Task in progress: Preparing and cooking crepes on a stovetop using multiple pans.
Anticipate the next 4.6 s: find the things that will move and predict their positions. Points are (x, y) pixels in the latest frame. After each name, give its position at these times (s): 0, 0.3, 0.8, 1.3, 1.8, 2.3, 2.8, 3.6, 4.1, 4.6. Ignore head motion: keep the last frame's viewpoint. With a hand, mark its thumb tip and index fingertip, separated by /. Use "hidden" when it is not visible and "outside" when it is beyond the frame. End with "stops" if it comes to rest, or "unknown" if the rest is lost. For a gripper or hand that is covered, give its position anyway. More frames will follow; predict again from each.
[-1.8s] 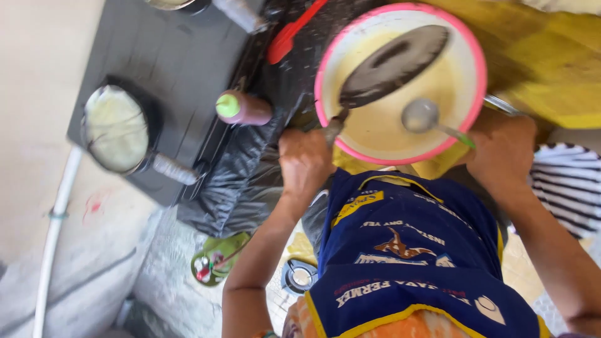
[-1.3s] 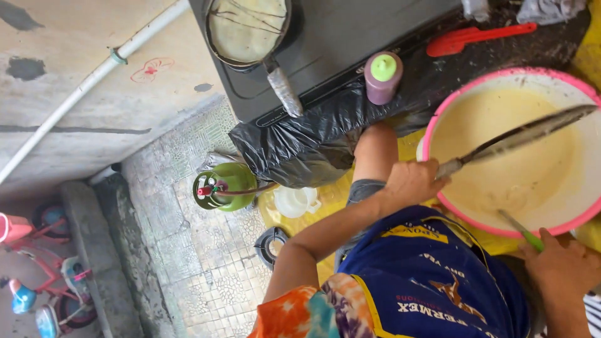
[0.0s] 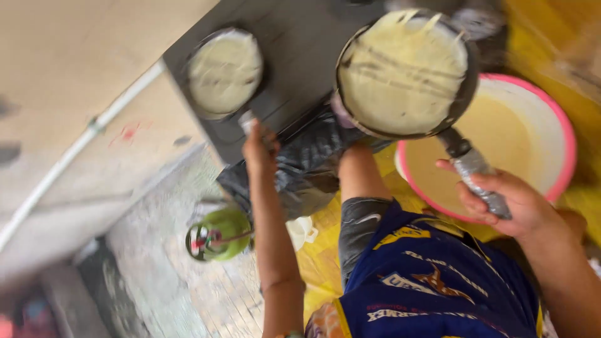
black frying pan with wrapped handle: (406, 74) outside outside (468, 27) (412, 89) (404, 98) (415, 101) (424, 109) (203, 116) (415, 144)
chocolate sauce squeeze bottle with green cap: (344, 115) (344, 115) (344, 115) (344, 115) (344, 115) (344, 115) (344, 115) (344, 115) (344, 115) (486, 182)
left hand: (253, 123)/(263, 128) (236, 148)/(283, 153) (349, 184)/(363, 202) (521, 235)/(502, 185) (468, 220)/(471, 207) (424, 213)/(422, 206) (433, 209)/(431, 203) (437, 216)/(434, 211) (297, 224)/(294, 213) (385, 217)/(380, 225)
right hand: (477, 181)/(443, 165) outside/(593, 212) outside (549, 167)/(514, 188) (488, 204)/(496, 203) outside outside outside (341, 157)/(367, 108) (469, 205)/(485, 163)

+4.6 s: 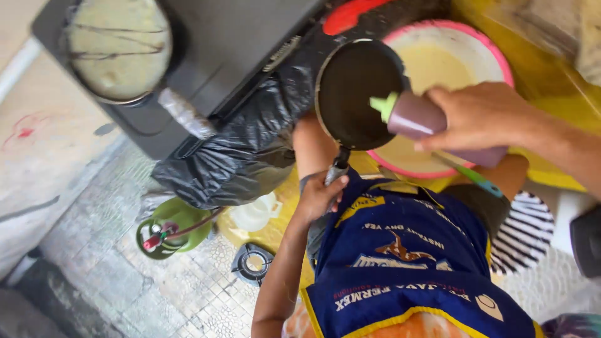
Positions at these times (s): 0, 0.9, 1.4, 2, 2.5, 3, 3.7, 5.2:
black frying pan with wrapped handle: (362, 94) (363, 53) (215, 20) (421, 76) (426, 68) (422, 47) (464, 26) (444, 76)
metal ladle with green handle: (466, 173) (466, 173) (466, 173) (478, 144) (512, 128) (522, 68) (509, 99) (462, 148)
chocolate sauce squeeze bottle with green cap: (437, 122) (495, 97) (382, 83) (279, 70) stops
left hand: (343, 179)/(340, 188) (346, 172)/(345, 168) (303, 181)/(291, 165) (372, 154)/(359, 165) (371, 133)/(358, 147) (371, 114)/(368, 131) (411, 135)/(409, 145) (363, 146)/(349, 147)
right hand: (423, 149)/(433, 102) (491, 118)/(506, 76) (294, 97)/(304, 55) (500, 152)/(499, 158) (561, 168)/(570, 145) (569, 127)/(582, 98) (590, 156)/(591, 134) (482, 161)/(495, 167)

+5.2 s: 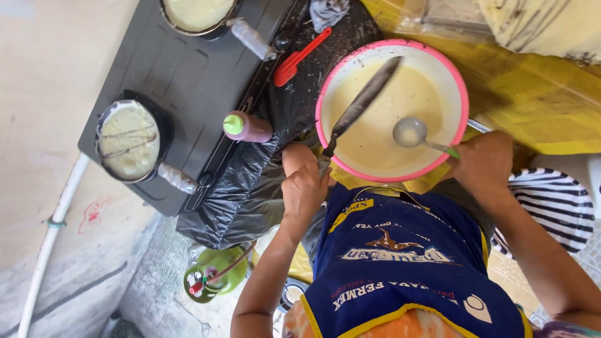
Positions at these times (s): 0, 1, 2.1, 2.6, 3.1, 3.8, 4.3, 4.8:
black frying pan with wrapped handle: (366, 96) (343, 119) outside outside outside outside hidden hidden
black frying pan with wrapped handle: (198, 11) (198, 11) (441, 22) outside outside (182, 193) (321, 127) (400, 126)
metal ladle with green handle: (434, 146) (451, 160) stops
chocolate sauce squeeze bottle with green cap: (247, 127) (247, 127) (247, 127) (247, 127) (247, 127) (251, 138) (409, 122) (482, 172)
left hand: (327, 169)/(313, 173) (345, 179)/(334, 190) (224, 24)/(251, 27) (243, 67)/(282, 70) (415, 118)/(409, 89) (263, 260)/(260, 256) (325, 205)/(327, 211) (369, 193)/(365, 204)
right hand: (451, 155)/(466, 157) (274, 64)/(284, 44) (500, 119)/(469, 113) outside (491, 55)/(479, 89) (248, 167)/(254, 114) (391, 144)/(409, 92) (459, 184)/(472, 151)

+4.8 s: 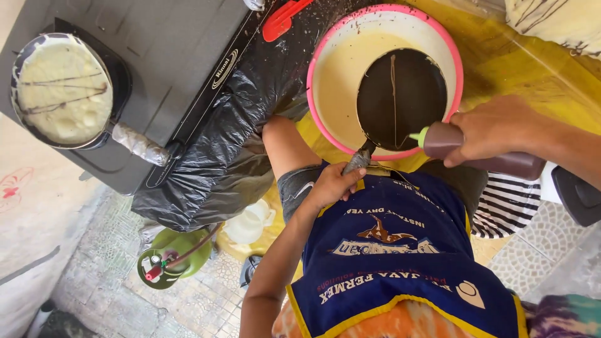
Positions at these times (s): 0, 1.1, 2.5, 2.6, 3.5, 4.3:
black frying pan with wrapped handle: (402, 100) (161, 69) (356, 42) (345, 37) (389, 28) (416, 63)
metal ladle with green handle: (434, 139) (434, 139) (422, 62) (429, 48) (428, 64) (475, 56)
chocolate sauce squeeze bottle with green cap: (474, 150) hidden (232, 80) stops
left hand: (362, 172)/(356, 183) (257, 214)/(255, 209) (321, 110)/(322, 126) (316, 107)/(318, 122) (346, 116)/(354, 133) (365, 153)/(363, 162)
right hand: (452, 163)/(463, 129) (276, 109)/(270, 65) (481, 97)/(480, 73) (490, 87)/(490, 61) (501, 107)/(499, 74) (531, 113)/(541, 86)

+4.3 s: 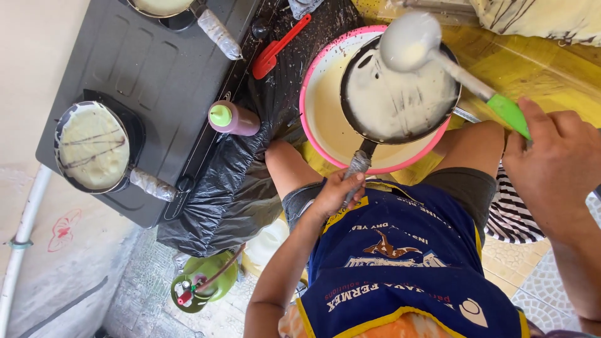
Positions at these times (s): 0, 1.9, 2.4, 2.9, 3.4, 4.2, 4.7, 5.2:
black frying pan with wrapped handle: (92, 147) (92, 147) (92, 147) (96, 190) (134, 106) outside outside (203, 125)
black frying pan with wrapped handle: (400, 88) (369, 106) (336, 128) (329, 137) (127, 137) (109, 142) stops
metal ladle with green handle: (460, 75) (425, 155) (431, 154) (438, 152) (445, 151) stops
chocolate sauce squeeze bottle with green cap: (234, 118) (234, 118) (234, 118) (234, 118) (234, 118) (234, 118) (234, 118) (249, 106)
left hand: (362, 175)/(361, 183) (317, 176)/(311, 180) (321, 179)/(316, 178) (337, 203)/(340, 199) (173, 188)/(193, 187) (241, 189)/(273, 181) (313, 157)/(329, 152) (322, 200)/(304, 186)
right hand: (522, 127)/(526, 101) (431, 157)/(463, 162) (288, 208)/(278, 198) (119, 202)/(135, 211) (225, 160)/(214, 166) (538, 70)/(553, 50) (574, 27)/outside (311, 166)/(310, 183)

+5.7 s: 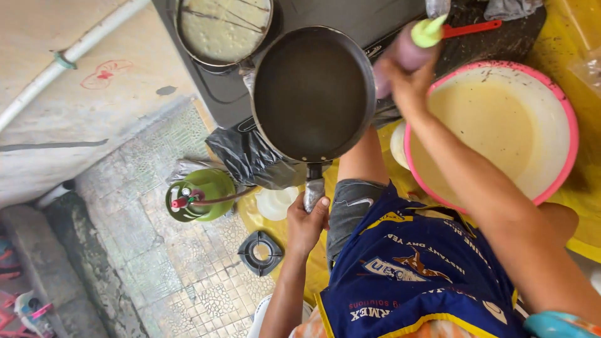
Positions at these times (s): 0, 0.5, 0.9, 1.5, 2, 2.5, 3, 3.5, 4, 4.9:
black frying pan with wrapped handle: (313, 94) (481, 151) (494, 146) (224, 2) (454, 97) (454, 117) (476, 111) (466, 90) (486, 71) (519, 144)
metal ladle with green handle: (511, 217) (511, 217) (511, 217) (511, 217) (511, 217) (566, 191) (575, 170) outside outside outside
chocolate sauce squeeze bottle with green cap: (409, 53) (539, 174) (586, 202) (399, 70) (388, 60) stops
left hand: (328, 200)/(325, 199) (427, 203)/(412, 210) (440, 202)/(424, 209) (329, 163)/(321, 163) (408, 184)/(392, 192) (416, 171)/(399, 178) (435, 148)/(417, 160) (424, 131)/(416, 152) (447, 167)/(444, 167) (461, 192)/(446, 194)
right hand: (387, 67)/(421, 40) (515, 186)/(550, 166) (554, 206)/outside (377, 100)/(406, 58) (471, 185)/(481, 175) (593, 220)/(593, 221) outside outside outside outside

